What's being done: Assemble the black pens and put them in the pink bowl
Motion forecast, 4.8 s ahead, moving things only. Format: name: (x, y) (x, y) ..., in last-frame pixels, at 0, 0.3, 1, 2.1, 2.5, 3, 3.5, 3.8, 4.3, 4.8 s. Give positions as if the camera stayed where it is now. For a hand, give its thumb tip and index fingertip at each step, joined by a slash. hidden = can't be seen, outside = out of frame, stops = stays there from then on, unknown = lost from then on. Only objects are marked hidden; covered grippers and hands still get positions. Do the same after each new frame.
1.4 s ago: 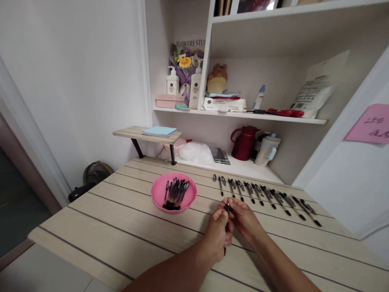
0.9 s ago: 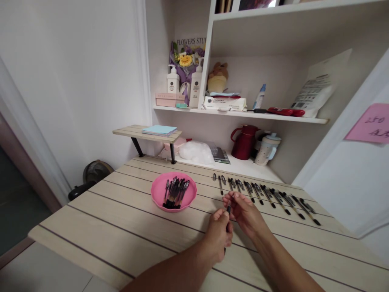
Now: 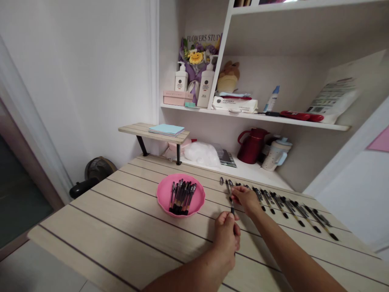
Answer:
right hand: (230, 189)/(232, 191) (226, 182)/(226, 185) (225, 188)/(222, 188) (223, 179)/(223, 181) (220, 181)/(221, 180) (223, 183)/(223, 182) (227, 182)/(228, 184) (222, 189)/(223, 190) (232, 185)/(231, 187) (226, 190)/(226, 192)

